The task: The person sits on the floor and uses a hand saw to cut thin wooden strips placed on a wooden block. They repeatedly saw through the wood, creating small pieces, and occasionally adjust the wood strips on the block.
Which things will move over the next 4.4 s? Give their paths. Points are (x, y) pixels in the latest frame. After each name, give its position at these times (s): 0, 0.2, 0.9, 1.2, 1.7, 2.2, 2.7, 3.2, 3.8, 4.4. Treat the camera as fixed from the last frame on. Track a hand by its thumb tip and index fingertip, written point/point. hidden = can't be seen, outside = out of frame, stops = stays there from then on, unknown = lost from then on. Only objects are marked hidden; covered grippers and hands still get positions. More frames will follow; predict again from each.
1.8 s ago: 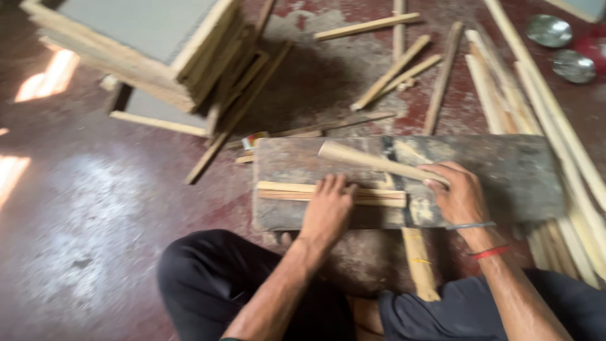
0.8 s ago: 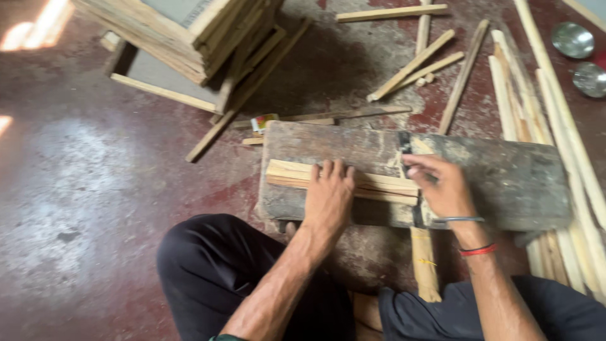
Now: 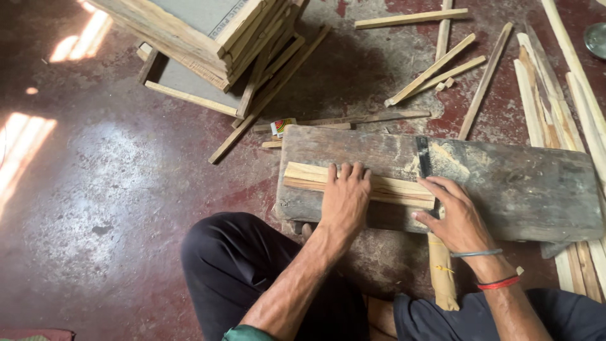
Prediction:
bundle of thin wooden strips: (360, 187) (359, 186) (365, 183) (352, 184) (348, 182) (341, 185) stops
single pale wooden strip: (361, 177) (359, 178) (365, 175) (354, 176) (353, 175) (447, 206) (446, 234) (353, 207) (375, 223) (374, 215)
left hand: (350, 204)/(362, 168) (353, 205)/(363, 169) (366, 198)/(368, 159) (267, 156)/(252, 146) (273, 164)/(258, 149) (363, 224)/(364, 201) (404, 239)/(418, 226) (314, 204)/(322, 199) (355, 222)/(369, 213) (351, 213)/(361, 206)
right hand: (415, 215)/(420, 179) (414, 211)/(419, 179) (450, 193)/(456, 180) (432, 193)/(436, 182) (425, 188)/(427, 179) (448, 282)/(449, 266) (360, 316)/(364, 290) (456, 244)/(468, 226) (452, 244)/(457, 231) (448, 242)/(454, 229)

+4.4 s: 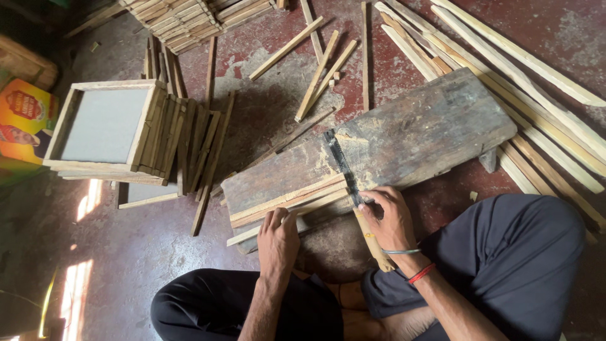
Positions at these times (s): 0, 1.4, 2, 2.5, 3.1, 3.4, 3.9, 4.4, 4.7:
bundle of thin wooden strips: (288, 200) (287, 206) (287, 207) (290, 203) (275, 181) (296, 189) (328, 214) (336, 224) (300, 198)
left hand: (285, 221)/(292, 212) (296, 214)/(286, 190) (298, 216)/(289, 194) (301, 215)/(297, 194) (284, 185)/(269, 175) (285, 173)/(280, 183) (294, 212)/(267, 215) (311, 231)/(313, 212) (282, 211)/(290, 194)
right hand: (361, 205)/(363, 192) (346, 202)/(339, 179) (346, 204)/(340, 180) (352, 202)/(345, 180) (362, 189)/(367, 164) (321, 219)/(315, 203) (349, 218)/(342, 227) (349, 217)/(346, 233) (318, 204)/(309, 173)

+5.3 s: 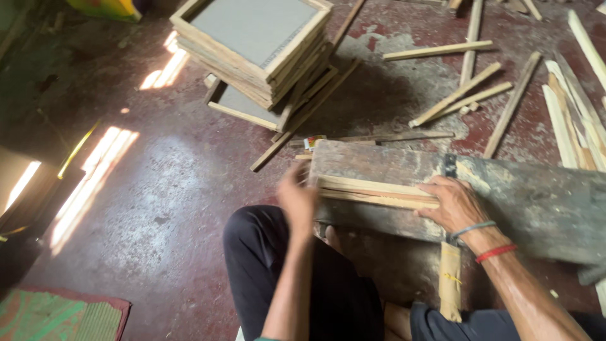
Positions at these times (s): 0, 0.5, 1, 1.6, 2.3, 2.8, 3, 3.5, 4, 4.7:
hand saw with wooden handle: (451, 239) (451, 239) (451, 239) (451, 239) (451, 239) (451, 239) (451, 239) (451, 239) (451, 239) (468, 234)
left hand: (321, 178)/(311, 162) (312, 193)/(296, 168) (308, 199)/(292, 169) (314, 179)/(298, 154) (313, 183)/(325, 143) (306, 188)/(324, 158) (328, 197)/(345, 168) (390, 210)/(393, 189) (384, 207)/(387, 189) (386, 210)/(388, 186)
right hand: (415, 214)/(420, 189) (411, 216)/(416, 190) (416, 217)/(420, 192) (420, 212)/(425, 189) (419, 216)/(422, 190) (413, 213)/(415, 187) (412, 209)/(413, 185) (420, 208)/(415, 176) (434, 267)/(461, 245) (466, 263)/(453, 258)

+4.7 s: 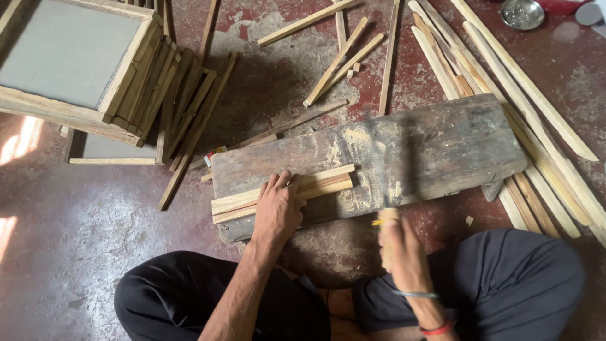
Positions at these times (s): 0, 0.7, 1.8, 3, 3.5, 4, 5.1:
hand saw with wooden handle: (386, 194) (357, 187) (356, 194) (352, 181) (352, 174) (351, 174) (375, 221)
left hand: (304, 202)/(298, 178) (301, 199)/(296, 176) (301, 203)/(299, 180) (341, 194)/(330, 170) (338, 191)/(331, 172) (340, 189)/(332, 174) (344, 200)/(335, 178)
right hand: (389, 225)/(380, 222) (358, 210)/(365, 202) (352, 206)/(357, 194) (354, 197)/(360, 183) (349, 186)/(358, 186) (347, 188)/(358, 186) (373, 246)/(383, 245)

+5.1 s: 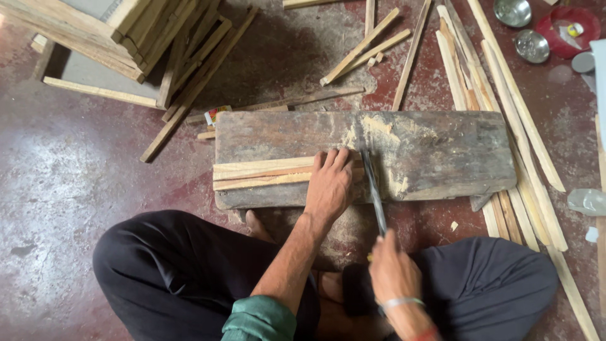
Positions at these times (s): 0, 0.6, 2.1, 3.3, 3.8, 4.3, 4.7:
hand saw with wooden handle: (381, 218) (380, 180) (368, 189) (372, 170) (369, 193) (367, 180) (370, 174)
left hand: (357, 191)/(353, 167) (359, 188)/(352, 165) (349, 192)/(351, 167) (347, 192)/(352, 167) (349, 190)/(350, 167) (344, 198)/(352, 172) (343, 199)/(350, 175)
right hand: (378, 241)/(385, 242) (379, 204)/(386, 190) (370, 208)/(370, 192) (373, 193)/(372, 180) (371, 212)/(369, 200) (369, 204)/(367, 194) (374, 197)/(363, 189)

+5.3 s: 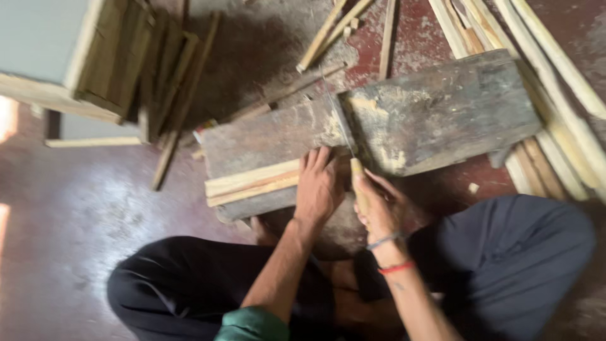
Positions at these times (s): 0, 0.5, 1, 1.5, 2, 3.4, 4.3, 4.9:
bundle of thin wooden strips: (278, 179) (285, 181) (280, 184) (280, 174) (286, 173) (282, 179) (284, 192) (284, 189)
hand saw with wooden handle: (355, 160) (363, 180) (365, 196) (360, 171) (364, 158) (359, 171) (367, 210) (366, 205)
right hand: (363, 187)/(361, 181) (366, 190)/(361, 184) (364, 177)/(357, 180) (367, 186)/(363, 183) (369, 183)/(362, 185) (380, 193)/(370, 178) (395, 197)/(387, 178) (380, 194)/(370, 189)

